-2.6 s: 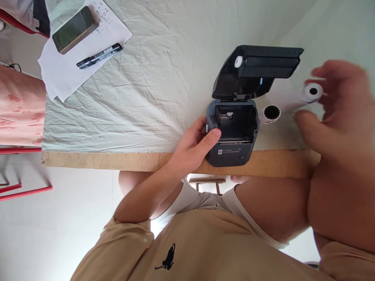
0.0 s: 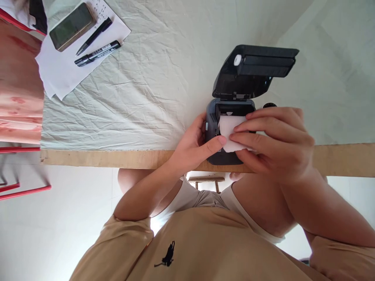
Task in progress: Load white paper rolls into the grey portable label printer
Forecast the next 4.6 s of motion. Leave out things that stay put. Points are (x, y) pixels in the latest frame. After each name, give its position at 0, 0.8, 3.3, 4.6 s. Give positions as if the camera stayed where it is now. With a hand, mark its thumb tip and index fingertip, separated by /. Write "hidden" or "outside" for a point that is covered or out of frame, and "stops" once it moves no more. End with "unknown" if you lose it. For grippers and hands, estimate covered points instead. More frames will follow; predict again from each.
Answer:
thick white paper roll with narrow core: (234, 131) (234, 150) (234, 150) (345, 93)
right hand: (236, 133)/(228, 139) (275, 136)/(266, 100) (255, 127)/(244, 123) (300, 87)/(313, 89)

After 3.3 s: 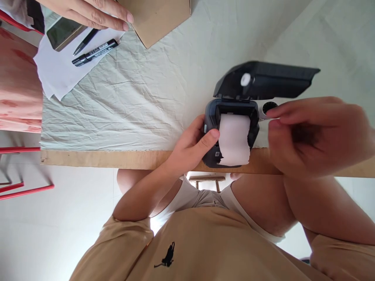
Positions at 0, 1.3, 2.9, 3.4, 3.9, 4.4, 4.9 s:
thin white paper roll with wide black core: (267, 110) (267, 110) hidden (233, 135) (234, 140) stops
thick white paper roll with narrow core: (234, 134) (350, 91) (299, 96) stops
left hand: (220, 126)/(222, 127) (222, 121)/(218, 112) (225, 122)/(220, 112) (223, 131)/(219, 109) (231, 158)/(208, 96) (229, 151)/(212, 100) (230, 144)/(222, 113)
right hand: (255, 127)/(243, 123) (302, 85)/(315, 87) unknown

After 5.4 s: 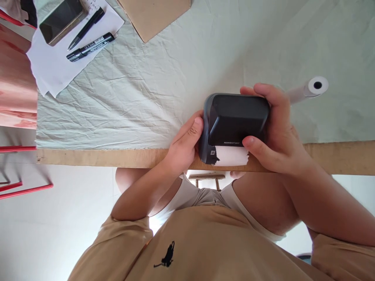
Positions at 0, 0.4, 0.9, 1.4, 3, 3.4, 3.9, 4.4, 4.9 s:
thin white paper roll with wide black core: (231, 155) (231, 155) (231, 155) (231, 155) (301, 111) (266, 108) (271, 111) stops
thick white paper roll with narrow core: (307, 90) (307, 90) (307, 90) (307, 90) (307, 90) (307, 90) (307, 90) (298, 89) (341, 71)
left hand: (205, 110)/(220, 119) (208, 108)/(221, 121) (224, 131)/(225, 125) (226, 129)/(226, 123) (212, 110)/(210, 100) (216, 110)/(212, 100) (213, 113)/(211, 99) (214, 116)/(210, 100) (216, 116)/(210, 101)
right hand: (239, 144)/(247, 85) (232, 153)/(242, 88) (251, 149)/(269, 107) (243, 126)/(239, 122) (284, 118)/(265, 105) (255, 118)/(256, 97) (311, 100)/(340, 39) (279, 106)/(290, 66) (281, 100)/(357, 38)

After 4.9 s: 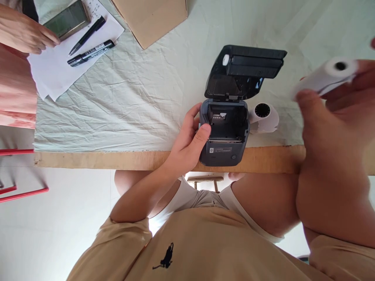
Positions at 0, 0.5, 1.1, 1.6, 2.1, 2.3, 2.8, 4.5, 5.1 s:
thick white paper roll with narrow core: (324, 79) (238, 124) (226, 127) (227, 154) (227, 154) (227, 154) (227, 154) (227, 154) (229, 135)
left hand: (211, 120)/(206, 105) (210, 120)/(206, 104) (210, 119)/(209, 103) (231, 154)/(207, 102) unknown
right hand: (273, 104)/(337, 49) (232, 131)/(235, 128) (236, 121)/(231, 136) (252, 137)/(261, 109) (273, 135)/(293, 71) (244, 129)/(243, 108) (236, 131)/(238, 110) (263, 108)/(249, 114) (232, 129)/(225, 127)

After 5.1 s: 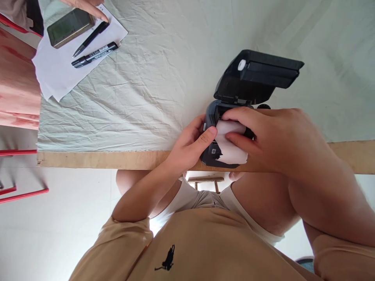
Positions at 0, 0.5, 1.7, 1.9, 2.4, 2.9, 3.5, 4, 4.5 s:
thin white paper roll with wide black core: (264, 108) (264, 108) (262, 120) (263, 120) (264, 134) (273, 133) (280, 133) (241, 119) (244, 128)
thick white paper roll with narrow core: (231, 134) hidden (287, 89) stops
left hand: (224, 125)/(221, 124) (221, 116)/(218, 113) (221, 117)/(218, 115) (220, 118)/(217, 114) (221, 119)/(218, 113) (222, 120)/(219, 115) (220, 116)/(216, 119) (218, 121)/(215, 116) (228, 123)/(223, 112)

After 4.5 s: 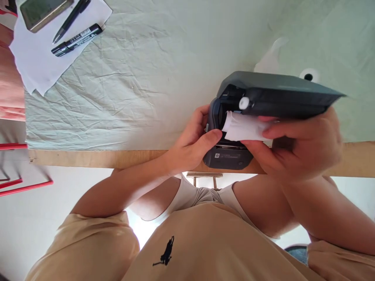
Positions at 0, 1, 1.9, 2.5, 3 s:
thin white paper roll with wide black core: (245, 127) (232, 133) (228, 155) stops
left hand: (227, 124)/(222, 109) (222, 131)/(220, 114) (226, 167)/(212, 93) (219, 147)/(224, 112) (213, 111)/(229, 112)
right hand: (237, 130)/(249, 136) (238, 136)/(229, 148) unknown

